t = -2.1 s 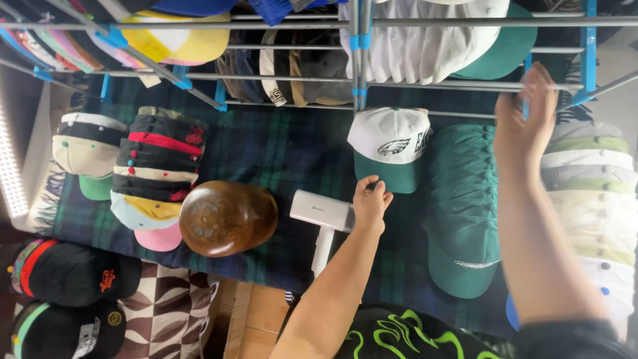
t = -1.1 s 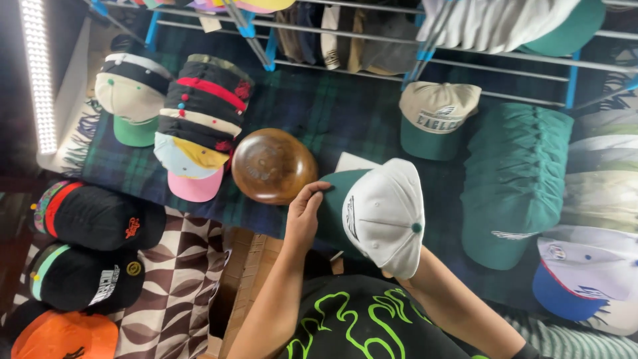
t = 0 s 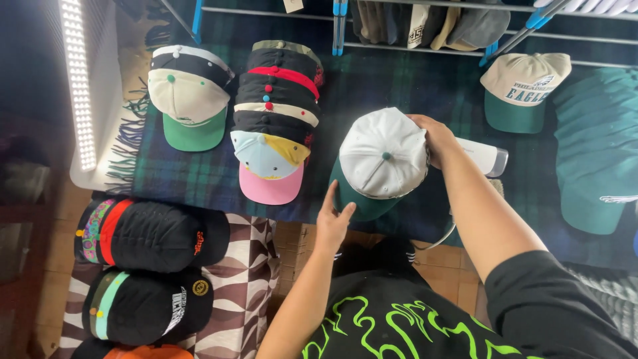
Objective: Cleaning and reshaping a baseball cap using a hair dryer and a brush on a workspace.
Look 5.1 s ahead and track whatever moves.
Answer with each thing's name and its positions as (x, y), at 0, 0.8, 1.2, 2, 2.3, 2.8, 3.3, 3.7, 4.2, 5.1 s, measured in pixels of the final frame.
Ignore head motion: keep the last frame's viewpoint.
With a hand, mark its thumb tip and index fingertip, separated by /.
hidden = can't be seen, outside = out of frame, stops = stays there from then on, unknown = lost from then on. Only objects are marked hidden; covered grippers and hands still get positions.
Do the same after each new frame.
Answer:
wooden-handled brush: (495, 187) (495, 187) (495, 187) (495, 187) (495, 187) (495, 187) (495, 187) (495, 187) (495, 187) (504, 209)
left hand: (352, 205)/(335, 183) (343, 171)/(329, 154) (360, 133)/(351, 123) (388, 120)/(383, 109) (353, 133)/(361, 118) (347, 136)/(359, 120) (338, 148)/(350, 147) (340, 182)/(345, 174) (339, 176)/(340, 162) (452, 231)/(448, 220)
right hand: (410, 119)/(405, 116) (457, 147)/(442, 130) (437, 130)/(412, 119) (415, 130)/(407, 118) (430, 150)/(422, 131) (432, 161)/(424, 138) (436, 163)/(427, 145) (423, 197)/(425, 179) (421, 201)/(428, 182) (477, 231)/(492, 218)

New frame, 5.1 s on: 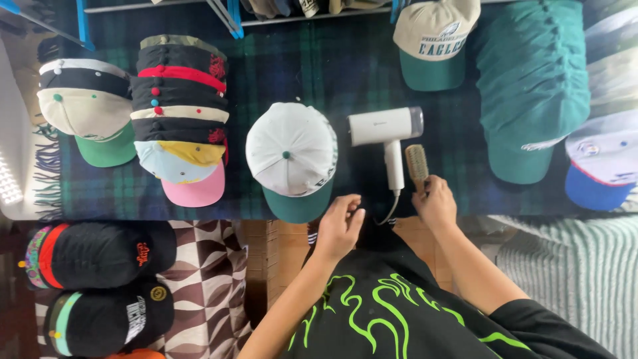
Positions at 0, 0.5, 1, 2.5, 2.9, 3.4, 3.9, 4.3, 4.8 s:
wooden-handled brush: (419, 175) (438, 157) (410, 106) (213, 109) (205, 158) (273, 90) (330, 97) (347, 107) (362, 132)
white handheld dryer/steamer: (388, 134) (392, 130) (408, 133) stops
left hand: (360, 207)/(357, 197) (411, 174)/(387, 155) (393, 183)/(375, 165) (284, 218)/(284, 209) (289, 216)/(289, 208) (288, 218)/(286, 208) (298, 209)/(290, 206) (308, 209)/(295, 208) (308, 211)/(296, 209)
right hand: (416, 195)/(429, 180) (433, 176)/(435, 166) (422, 139)/(420, 106) (262, 110)/(259, 116) (237, 144)/(248, 141) (284, 78)/(286, 77) (359, 114)/(350, 101) (358, 133)/(351, 113) (375, 151)/(369, 130)

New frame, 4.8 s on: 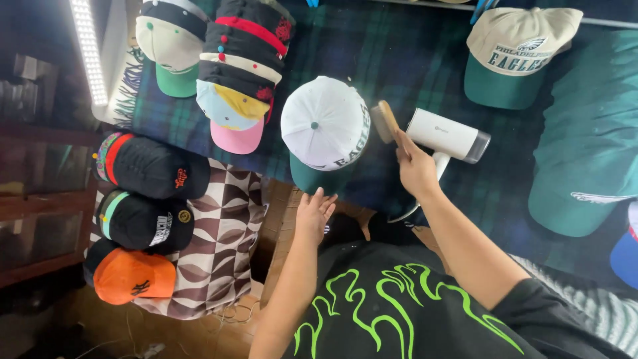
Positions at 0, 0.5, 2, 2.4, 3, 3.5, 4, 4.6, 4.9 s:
wooden-handled brush: (389, 128) (386, 149) (277, 155) (398, 226) (287, 173) (307, 186) (306, 201) (278, 142) (360, 197)
left hand: (321, 188)/(313, 183) (296, 173)/(288, 164) (283, 167)/(305, 168) (272, 167)/(298, 170) (265, 171)/(295, 171) (265, 173)/(296, 172) (261, 177)/(293, 175) (275, 175)/(306, 174) (266, 175)/(298, 176)
right hand: (399, 150)/(400, 129) (373, 179)/(389, 159) (294, 183)/(279, 163) (391, 251)/(394, 233) (295, 204)/(291, 187) (318, 219)/(305, 200) (319, 223)/(320, 224) (287, 179)/(274, 150) (361, 229)/(355, 210)

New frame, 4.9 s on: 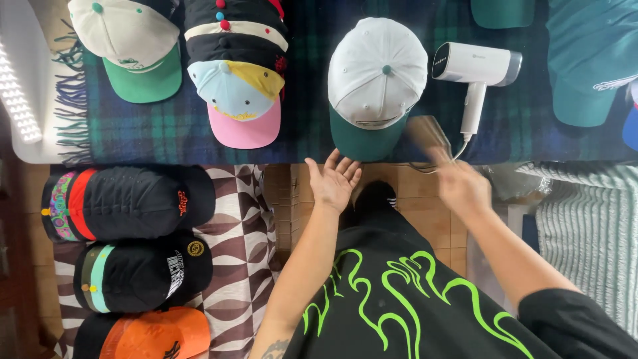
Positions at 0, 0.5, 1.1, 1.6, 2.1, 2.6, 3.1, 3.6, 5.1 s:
wooden-handled brush: (432, 142) (420, 112) (453, 45) (361, 125) (328, 116) (424, 112) (433, 94) (510, 125) (517, 119)
white handheld dryer/steamer: (477, 73) (477, 73) (477, 73) (477, 73) (477, 73) (477, 73) (477, 73) (477, 73) (479, 4)
left hand: (304, 158)/(340, 149) (342, 145)/(342, 144) (345, 144)/(345, 146) (347, 147)/(347, 147) (344, 149)/(346, 148) (345, 148)/(348, 145) (346, 149)/(348, 148) (345, 151)/(344, 148) (342, 140)/(336, 140)
right hand: (444, 174)/(431, 157) (407, 140)/(423, 121) (448, 102)/(439, 98) (400, 140)/(370, 133) (346, 119)/(333, 121) (429, 142)/(434, 121) (438, 122)/(445, 97) (514, 136)/(507, 137) (498, 61)/(499, 17)

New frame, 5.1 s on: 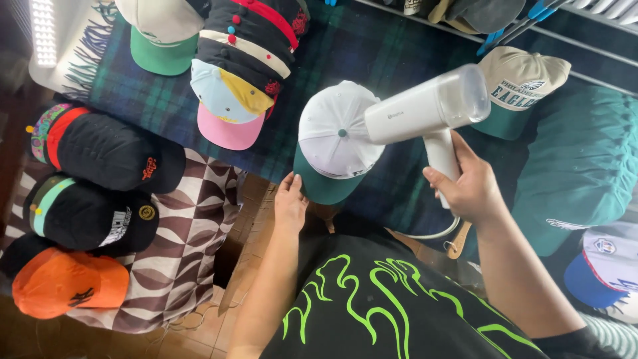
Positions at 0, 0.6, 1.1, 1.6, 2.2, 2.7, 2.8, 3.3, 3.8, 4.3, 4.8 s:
white baseball cap with green brim: (337, 141) (336, 142) (335, 147) (328, 161) (345, 131) (299, 136) (299, 136) (299, 136) (308, 138) (323, 146) (323, 150)
white handheld dryer/steamer: (429, 114) (359, 80) (313, 76) (236, 100) (249, 139) (254, 158) (255, 160) (257, 164) (278, 178) (287, 195) (302, 206)
left hand: (298, 174)/(295, 171) (305, 181)/(303, 172) (304, 184)/(304, 171) (302, 183)/(303, 174) (300, 184)/(304, 178) (227, 157)/(236, 148) (230, 160)/(238, 148) (236, 185)/(259, 165) (283, 191)/(281, 178) (297, 205)/(293, 196) (323, 218)/(298, 200)
right hand: (425, 168)/(443, 131) (371, 141)/(381, 86) (329, 126)/(337, 70) (267, 129)/(259, 96) (269, 154)/(268, 143) (271, 196)/(259, 166) (267, 203)/(265, 167) (254, 207)/(274, 176) (331, 128)/(330, 106) (325, 117)/(323, 94) (324, 119)/(322, 95)

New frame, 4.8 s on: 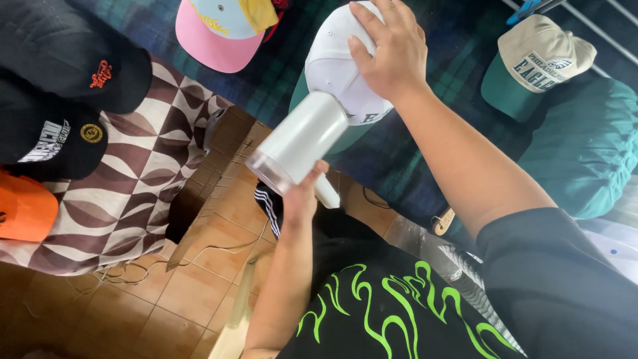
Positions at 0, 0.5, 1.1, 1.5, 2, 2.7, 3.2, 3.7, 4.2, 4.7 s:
white baseball cap with green brim: (342, 75) (338, 82) (336, 83) (338, 80) (339, 74) (347, 58) (363, 45) (358, 40) (380, 54) (384, 51)
white handheld dryer/steamer: (299, 147) (366, 167) (399, 159) (352, 169) (348, 173) (253, 88) (280, 62) (421, 109) outside (481, 15)
left hand: (323, 163)/(294, 141) (366, 177)/(349, 159) (389, 162)/(397, 149) (349, 179)/(330, 157) (346, 189)/(325, 153) (270, 110)/(261, 96) (286, 110)/(263, 39) (329, 77)/(356, 56) (354, 29)/(358, 3) (353, 30)/(355, 2)
right hand: (350, 37)/(353, 5) (350, 36)/(354, 8) (351, 37)/(355, 7) (349, 37)/(353, 8) (350, 34)/(352, 2) (364, 28)/(372, 1) (297, 156)/(335, 107) (401, 122)/(386, 132) (453, 11)/(461, 14) (501, 18)/(474, 44)

